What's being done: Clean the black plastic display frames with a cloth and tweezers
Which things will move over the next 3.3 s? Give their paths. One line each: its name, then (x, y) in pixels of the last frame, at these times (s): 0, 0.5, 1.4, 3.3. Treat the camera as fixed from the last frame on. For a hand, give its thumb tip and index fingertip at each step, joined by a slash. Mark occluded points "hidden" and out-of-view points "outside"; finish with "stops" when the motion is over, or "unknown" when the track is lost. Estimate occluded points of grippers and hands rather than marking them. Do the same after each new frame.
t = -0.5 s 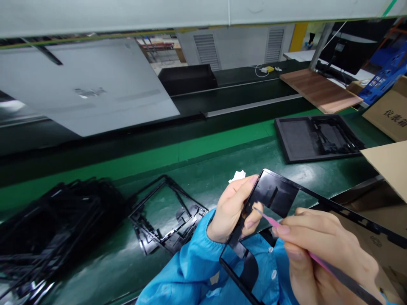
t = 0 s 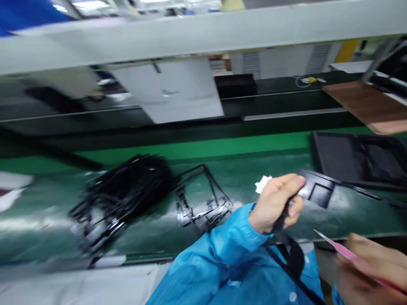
pink and metal tweezers: hidden (299, 212) (292, 210) (351, 255)
black plastic display frame: (347, 246) (176, 162) (131, 185) hidden
black plastic display frame: (202, 197) (202, 197) (202, 197) (307, 248)
left hand: (302, 175)/(296, 191) (160, 155)/(166, 160) (169, 205)/(165, 216) (266, 198)/(257, 211)

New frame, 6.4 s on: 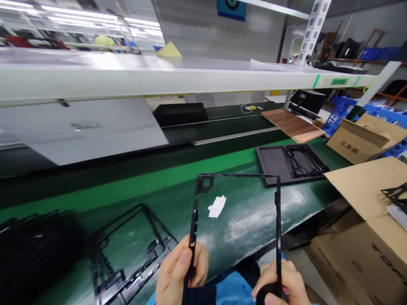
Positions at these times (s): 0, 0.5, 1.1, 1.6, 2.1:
black plastic display frame: (235, 241) (233, 239) (232, 240) (221, 266) (216, 291)
left hand: (183, 247)/(189, 271) (191, 240)/(190, 268) (186, 249)/(188, 275) (207, 213)/(211, 195) (227, 219)/(236, 217)
right hand: outside/(250, 296) (268, 304)/(254, 298) (269, 299)/(254, 298) (270, 283)/(276, 300) (272, 304)/outside

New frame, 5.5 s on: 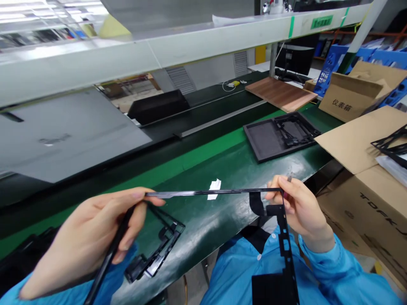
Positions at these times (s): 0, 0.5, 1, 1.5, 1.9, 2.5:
pink and metal tweezers: (288, 183) (290, 180) (287, 180) (283, 177) (282, 171) (279, 165)
black plastic display frame: (200, 258) (197, 251) (199, 248) (199, 241) (203, 231) (204, 224)
left hand: (154, 194)/(162, 208) (148, 194)/(153, 205) unknown
right hand: (276, 176)/(268, 196) (278, 176)/(270, 196) (275, 176)/(270, 196) (271, 175)/(268, 192) (270, 169)/(265, 184) (267, 165)/(263, 178)

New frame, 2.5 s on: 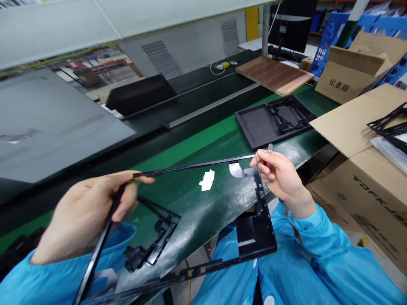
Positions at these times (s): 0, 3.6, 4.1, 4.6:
pink and metal tweezers: (269, 151) hidden (234, 203) (232, 201)
black plastic display frame: (191, 216) (156, 210) (187, 206) outside
left hand: (136, 171)/(149, 183) (133, 212)/(131, 178) (216, 218)/(215, 213) (59, 239)/(57, 239)

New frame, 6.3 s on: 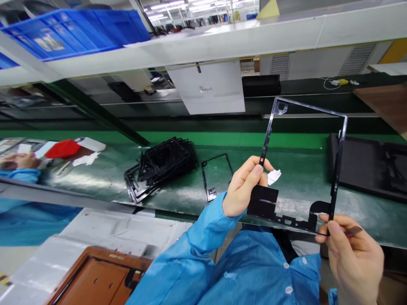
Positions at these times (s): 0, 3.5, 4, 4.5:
black plastic display frame: (300, 165) (269, 219) (271, 223) (264, 227)
left hand: (261, 163)/(268, 171) (230, 164)/(241, 194) (225, 168)/(233, 198) (230, 165)/(237, 182)

